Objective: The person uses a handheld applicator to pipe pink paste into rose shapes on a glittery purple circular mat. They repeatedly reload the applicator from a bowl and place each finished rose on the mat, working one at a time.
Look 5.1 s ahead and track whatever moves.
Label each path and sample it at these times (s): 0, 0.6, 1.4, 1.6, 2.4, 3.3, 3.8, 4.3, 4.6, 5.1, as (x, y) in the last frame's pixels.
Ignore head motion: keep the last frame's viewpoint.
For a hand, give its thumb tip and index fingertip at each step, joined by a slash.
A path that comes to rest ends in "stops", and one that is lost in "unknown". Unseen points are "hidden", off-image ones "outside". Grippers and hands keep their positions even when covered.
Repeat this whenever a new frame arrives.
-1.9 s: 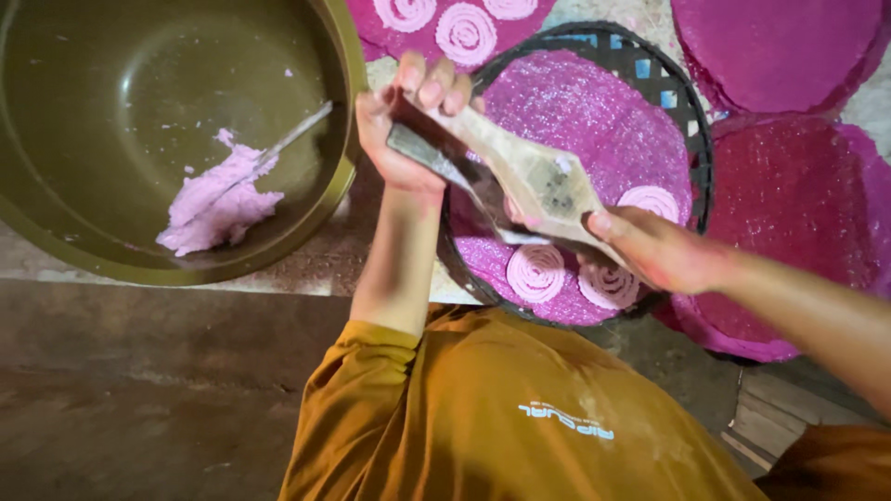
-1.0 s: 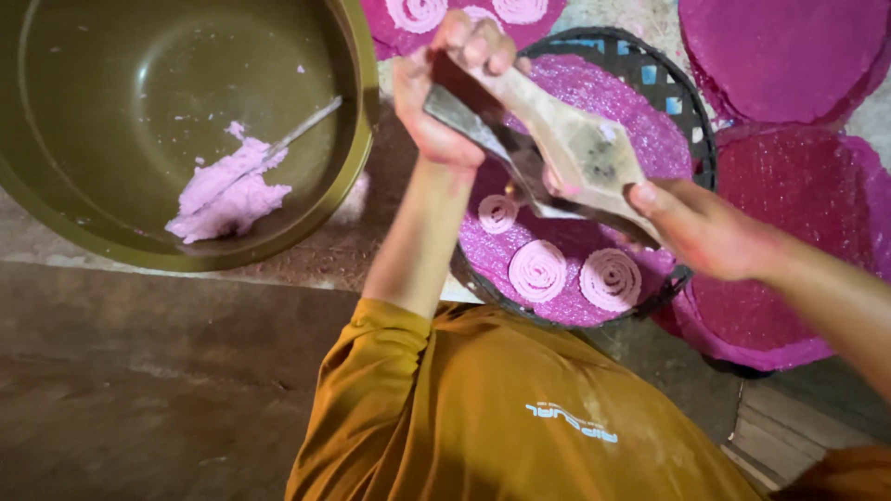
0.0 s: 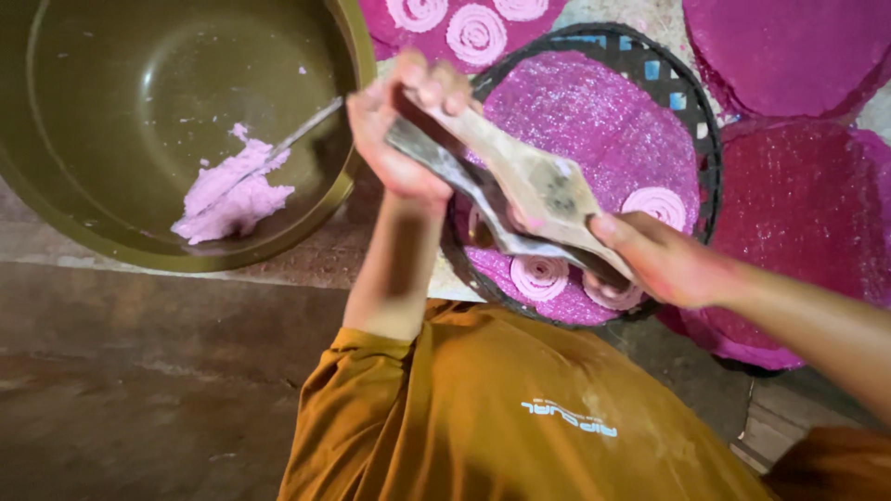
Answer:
wooden lever dough press: (536, 198) (642, 172) (672, 130) (677, 136) (727, 176) (633, 187) (598, 176) (620, 165) (661, 185) (653, 193)
left hand: (381, 86)/(413, 90) (516, 59)/(550, 76) (488, 152)/(498, 134) (501, 147)/(510, 123) (480, 194)/(485, 175) (515, 67)/(547, 91) (485, 74)/(505, 99) (501, 41)/(529, 71) (538, 63)/(564, 89) (538, 68)/(561, 95)
right hand: (604, 219)/(590, 273) (727, 207)/(666, 224) (744, 190)/(664, 171) (753, 196)/(664, 174) (797, 245)/(700, 211) (685, 215)/(667, 261) (647, 202)/(638, 223) (668, 195)/(652, 220) (711, 209)/(703, 259) (706, 217)/(695, 266)

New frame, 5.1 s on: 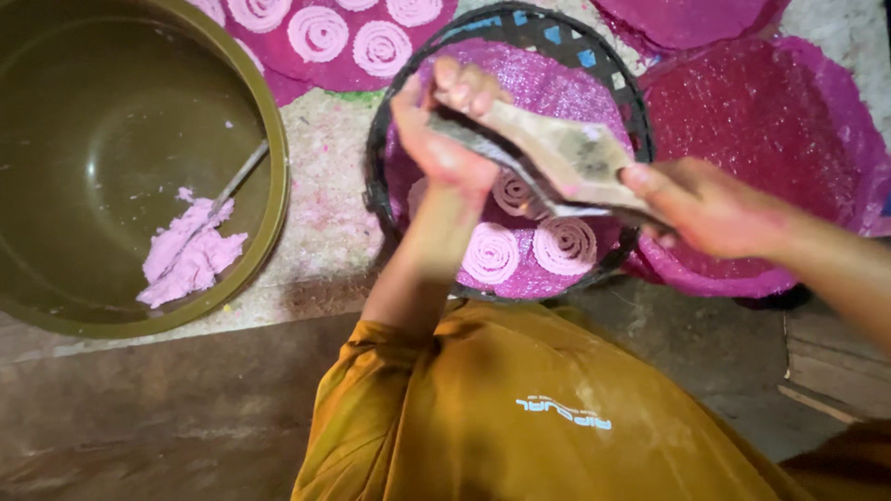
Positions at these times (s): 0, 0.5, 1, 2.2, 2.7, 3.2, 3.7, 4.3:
wooden lever dough press: (568, 164) (518, 152) (577, 96) (651, 172) (686, 215) (686, 230) (555, 379) outside
left hand: (410, 73)/(441, 94) (362, 61)/(394, 81) outside/(461, 9) (448, 215)/(459, 193) (435, 262)/(448, 229) (441, 266)/(450, 238) (589, 395)/(606, 336) outside/(408, 465)
right hand: (629, 173)/(641, 220) (582, 164)/(591, 210) (643, 115)/(642, 157) (712, 229)/(639, 224) (736, 280)/(661, 259) (734, 295)/(654, 270) (688, 412)/(715, 300) outside/(574, 459)

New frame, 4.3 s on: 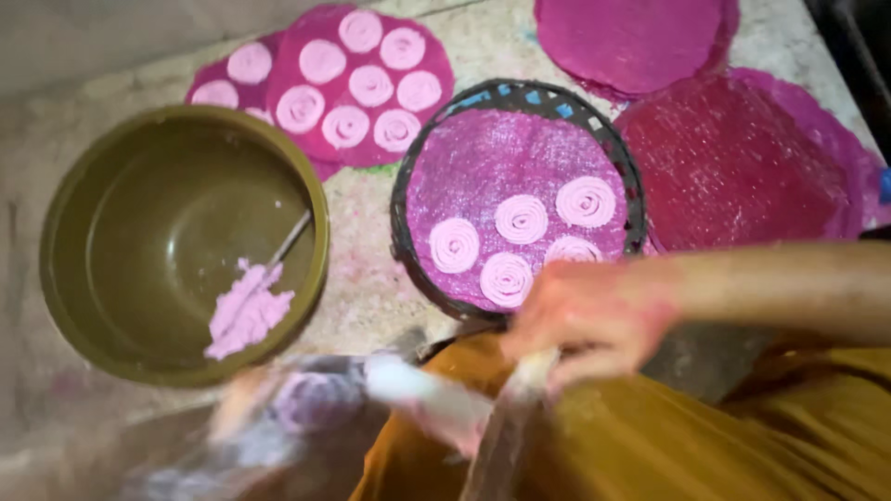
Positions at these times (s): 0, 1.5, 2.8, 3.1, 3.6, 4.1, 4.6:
wooden lever dough press: (404, 401) (126, 278) (150, 283) (118, 286) (135, 291) (86, 299) (23, 288)
thin dough spatula: (281, 250) (156, 256) hidden (160, 287) (156, 293) (187, 278) (230, 289)
left hand: (410, 423)/(416, 385) (114, 296)/(63, 263) (181, 289)/(154, 260) (150, 302)/(142, 281) (96, 291)/(130, 265) (106, 298)/(56, 271) (58, 288)/(4, 276)
right hand: (543, 401)/(543, 359) (163, 242)/(191, 213) (137, 302)/(121, 286) (172, 277)/(124, 265) (140, 301)/(130, 288) (178, 282)/(168, 265) (200, 303)/(179, 284)

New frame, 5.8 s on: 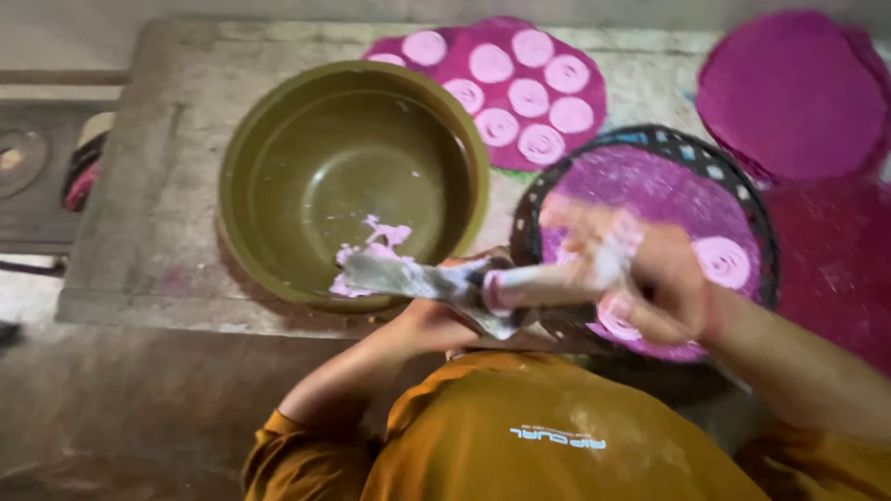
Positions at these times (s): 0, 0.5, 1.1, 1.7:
wooden lever dough press: (508, 288) (628, 327) (758, 295) (650, 300)
thin dough spatula: (392, 269) (377, 280) stops
black basket tray with purple mat: (645, 248) (645, 248) (631, 259) (676, 244)
left hand: (525, 320)/(527, 297) (610, 361)/(626, 330) (532, 215)/(531, 198) (533, 204)/(591, 178)
right hand: (597, 303)/(577, 235) (694, 373)/(675, 269) (760, 401)/(748, 319) (738, 342)/(658, 344)

